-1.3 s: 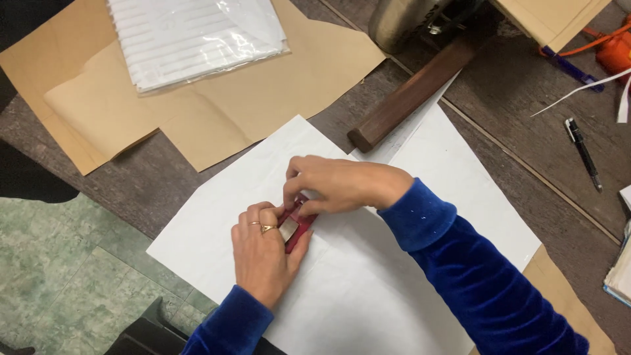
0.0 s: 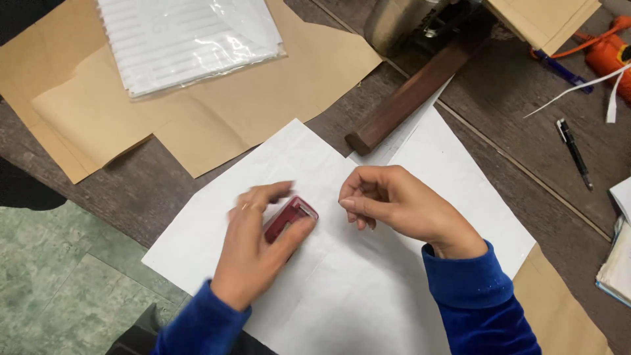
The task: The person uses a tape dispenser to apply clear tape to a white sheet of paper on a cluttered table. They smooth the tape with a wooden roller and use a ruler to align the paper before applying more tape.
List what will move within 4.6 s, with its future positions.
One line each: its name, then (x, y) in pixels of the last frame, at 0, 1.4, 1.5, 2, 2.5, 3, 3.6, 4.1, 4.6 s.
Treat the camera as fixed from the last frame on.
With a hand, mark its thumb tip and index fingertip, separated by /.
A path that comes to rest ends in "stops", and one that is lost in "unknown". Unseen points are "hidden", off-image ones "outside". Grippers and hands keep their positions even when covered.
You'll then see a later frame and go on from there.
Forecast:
red tape dispenser: (289, 221) (294, 233) stops
short clear tape strip: (340, 202) (372, 170) (372, 172) (360, 189) (363, 169) (361, 167) (357, 167) (354, 165) (362, 167)
left hand: (311, 223)/(294, 189) (356, 164)/(353, 164) (359, 163)/(355, 163) (344, 177)/(342, 179) (345, 161)/(343, 165) (341, 159)/(339, 164) (342, 158)/(339, 163) (339, 160)/(333, 153) (357, 170)/(338, 150)
right hand: (342, 202)/(346, 210) (381, 178)/(384, 173) (381, 181)/(383, 175) (369, 198)/(372, 193) (374, 178)/(385, 166) (375, 177)/(385, 169) (369, 177)/(384, 173) (366, 170)/(383, 172) (369, 176)/(383, 173)

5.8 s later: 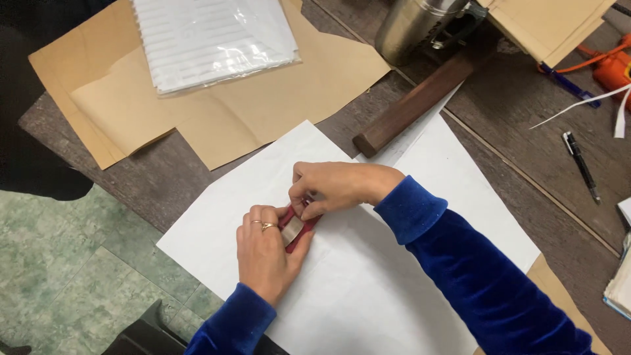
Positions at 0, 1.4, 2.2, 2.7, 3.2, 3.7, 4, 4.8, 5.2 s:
long clear tape strip: hidden (374, 196) (456, 213) (427, 215) (427, 204) (434, 204) (432, 193) (440, 156) (433, 137)
left hand: (310, 231)/(286, 215) (352, 225)/(324, 171) (416, 199)/(420, 222) (407, 217)/(399, 221) (409, 209)/(403, 211) (413, 211)/(410, 213) (411, 201)/(406, 201) (416, 168)/(409, 173) (411, 159)/(415, 154)
right hand: (307, 219)/(309, 220) (371, 186)/(387, 204) (491, 195)/(479, 213) (446, 216)/(451, 216) (446, 200)/(447, 203) (455, 198)/(449, 176) (456, 186)/(456, 183) (461, 147)/(465, 145) (450, 125)/(449, 118)

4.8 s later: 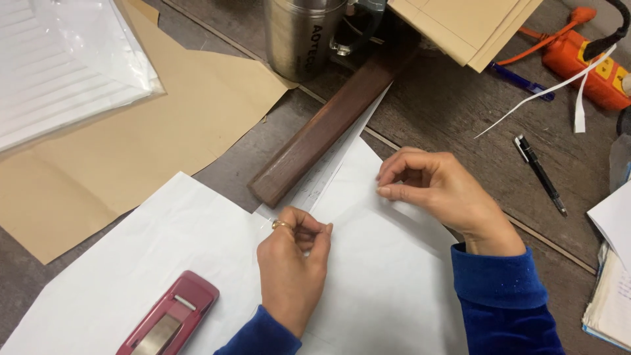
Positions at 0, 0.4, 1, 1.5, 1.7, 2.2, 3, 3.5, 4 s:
dark wooden bar: (330, 121) (330, 121) (330, 121) (330, 121) (330, 121) (330, 121) (330, 121) (335, 109) (160, 137)
long clear tape strip: (354, 208) (350, 176) (350, 158) (349, 156) (348, 156) (348, 154) hidden hidden hidden
left hand: (327, 226)/(317, 234) (325, 208)/(327, 203) (326, 198)/(330, 194) (323, 191)/(330, 190) (323, 190)/(329, 186) (325, 190)/(334, 167) (289, 235)/(300, 195) (309, 163)/(294, 123) (101, 193)/(96, 133)
right hand: (378, 194)/(382, 191) (369, 157)/(366, 148) (363, 145)/(373, 133) (363, 143)/(374, 134) (364, 142)/(373, 135) (365, 139)/(380, 136) (379, 150)/(385, 145) outside/(374, 328) outside/(371, 342)

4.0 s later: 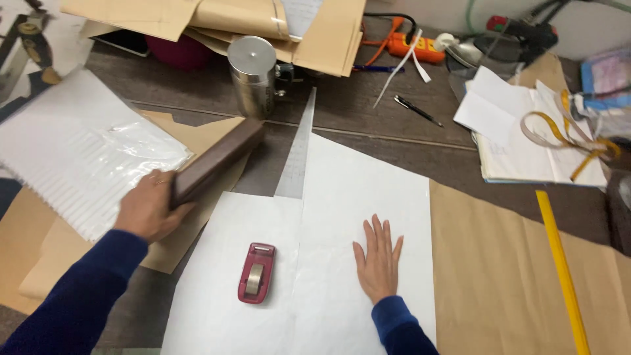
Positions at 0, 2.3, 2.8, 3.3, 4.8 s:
white and brown paper pattern: (414, 251) (414, 247) (456, 244) (456, 242) (414, 237)
yellow ruler: (563, 276) (563, 276) (563, 276) (572, 292) (587, 301)
right hand: (355, 245)/(365, 223) outside outside outside (480, 250)/(498, 230)

